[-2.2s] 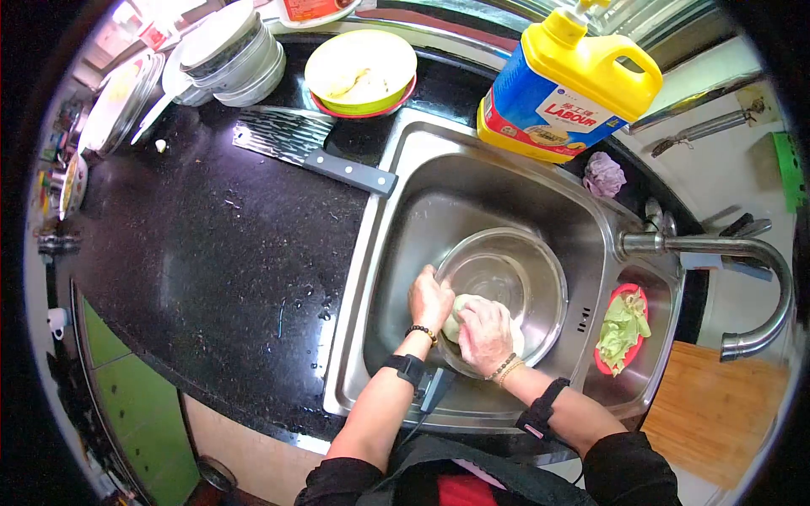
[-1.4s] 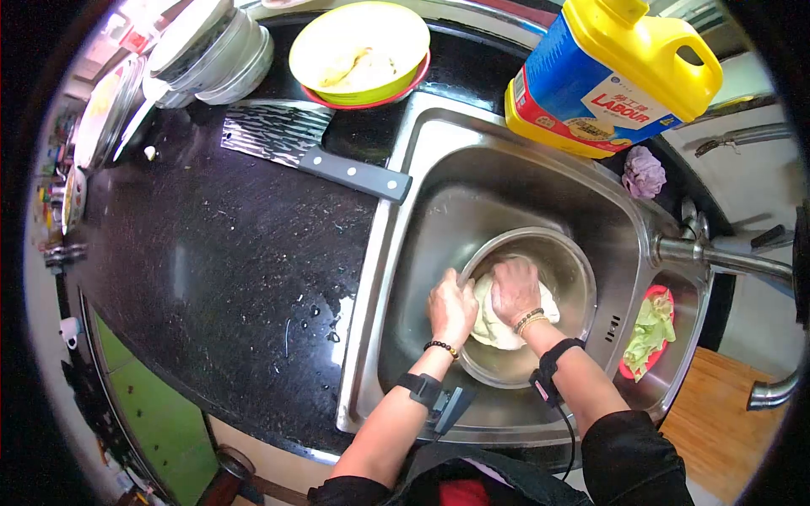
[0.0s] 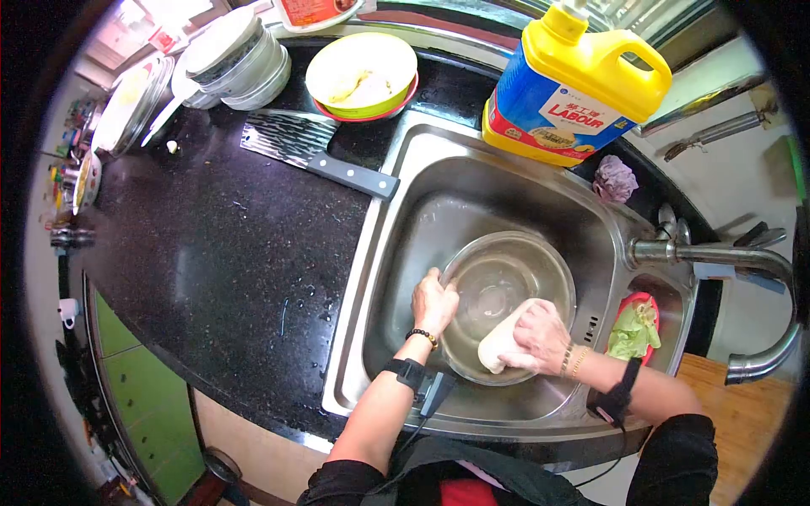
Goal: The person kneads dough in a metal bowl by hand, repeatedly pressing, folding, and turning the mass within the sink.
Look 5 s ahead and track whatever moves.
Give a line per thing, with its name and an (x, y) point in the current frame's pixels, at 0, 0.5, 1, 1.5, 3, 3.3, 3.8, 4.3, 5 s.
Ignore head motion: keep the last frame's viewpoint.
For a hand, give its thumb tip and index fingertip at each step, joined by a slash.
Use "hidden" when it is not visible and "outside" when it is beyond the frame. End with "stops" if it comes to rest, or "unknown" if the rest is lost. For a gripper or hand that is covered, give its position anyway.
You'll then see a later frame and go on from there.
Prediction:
white dough: (513, 335) (508, 333) (499, 322) (499, 305) (490, 322) (492, 307) (494, 294) (492, 308) (501, 334)
right hand: (504, 358)/(520, 342) (493, 345)/(495, 333) (476, 324)/(481, 319) (468, 301)/(477, 296) (464, 333)/(464, 329) (461, 312)/(464, 305) (464, 264)/(469, 260) (458, 276)/(471, 268) (500, 365)/(511, 362)

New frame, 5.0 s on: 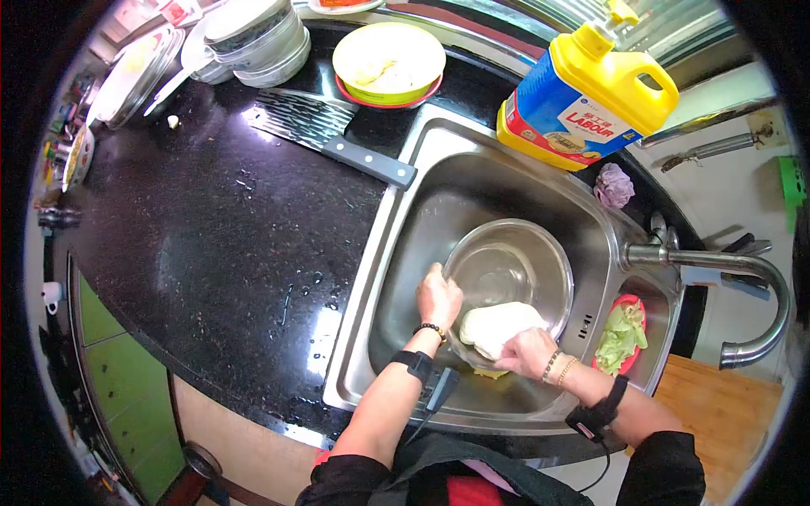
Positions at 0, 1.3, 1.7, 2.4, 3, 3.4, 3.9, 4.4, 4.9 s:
white dough: (501, 329) (492, 308) (493, 318) (517, 317) (497, 312) (496, 303) (494, 303) (492, 308) (505, 324)
left hand: (451, 278)/(443, 275) (461, 263)/(445, 273) (457, 269)/(445, 273) stops
right hand: (500, 358)/(511, 356) (469, 318)/(476, 317) (467, 309)/(464, 282) (533, 338)/(544, 313) (499, 327)/(500, 322) (491, 298)/(494, 297) (488, 313)/(492, 295) (474, 268)/(486, 272) (506, 360)/(520, 344)

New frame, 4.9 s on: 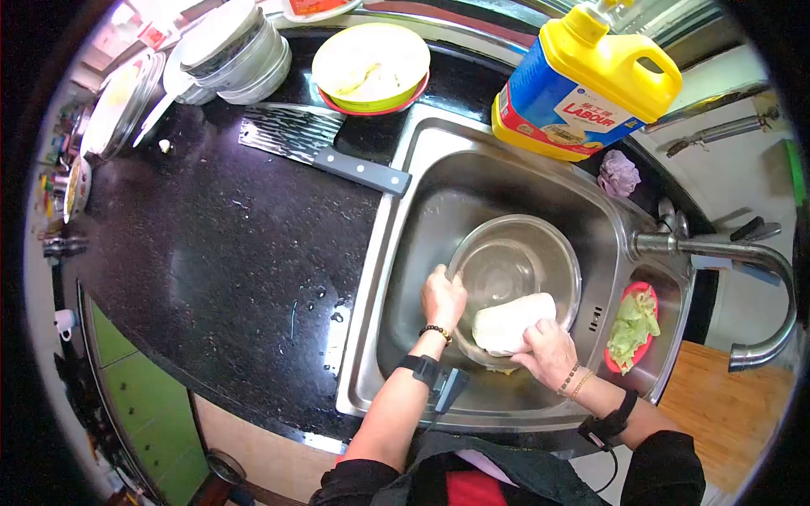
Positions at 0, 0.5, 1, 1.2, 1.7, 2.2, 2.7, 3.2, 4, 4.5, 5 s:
white dough: (513, 323) (505, 316) (503, 303) (501, 304) (496, 304) (492, 314) (494, 300) (496, 288) (495, 287) (501, 308) (516, 320)
right hand: (515, 358)/(528, 342) (488, 337)/(493, 323) (475, 307)/(483, 296) (476, 303)/(485, 295) (529, 264)/(526, 276) (478, 335)/(484, 319) (470, 308)/(476, 302) (485, 271)/(491, 269) (479, 251)/(491, 249) (506, 307)/(507, 281) (528, 353)/(534, 332)

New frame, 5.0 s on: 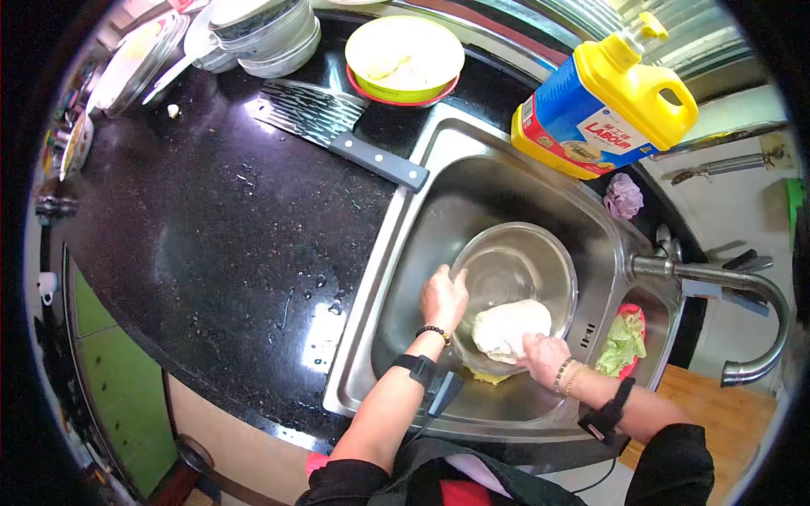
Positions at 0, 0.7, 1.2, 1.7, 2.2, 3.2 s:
white dough: (510, 330) (501, 315) (500, 307) (493, 309) (489, 314) (495, 297)
right hand: (519, 364)/(528, 343) (494, 330)/(499, 314) (492, 304)/(493, 295) (526, 291)/(533, 299) (494, 347)/(513, 324) (466, 321)/(468, 321)

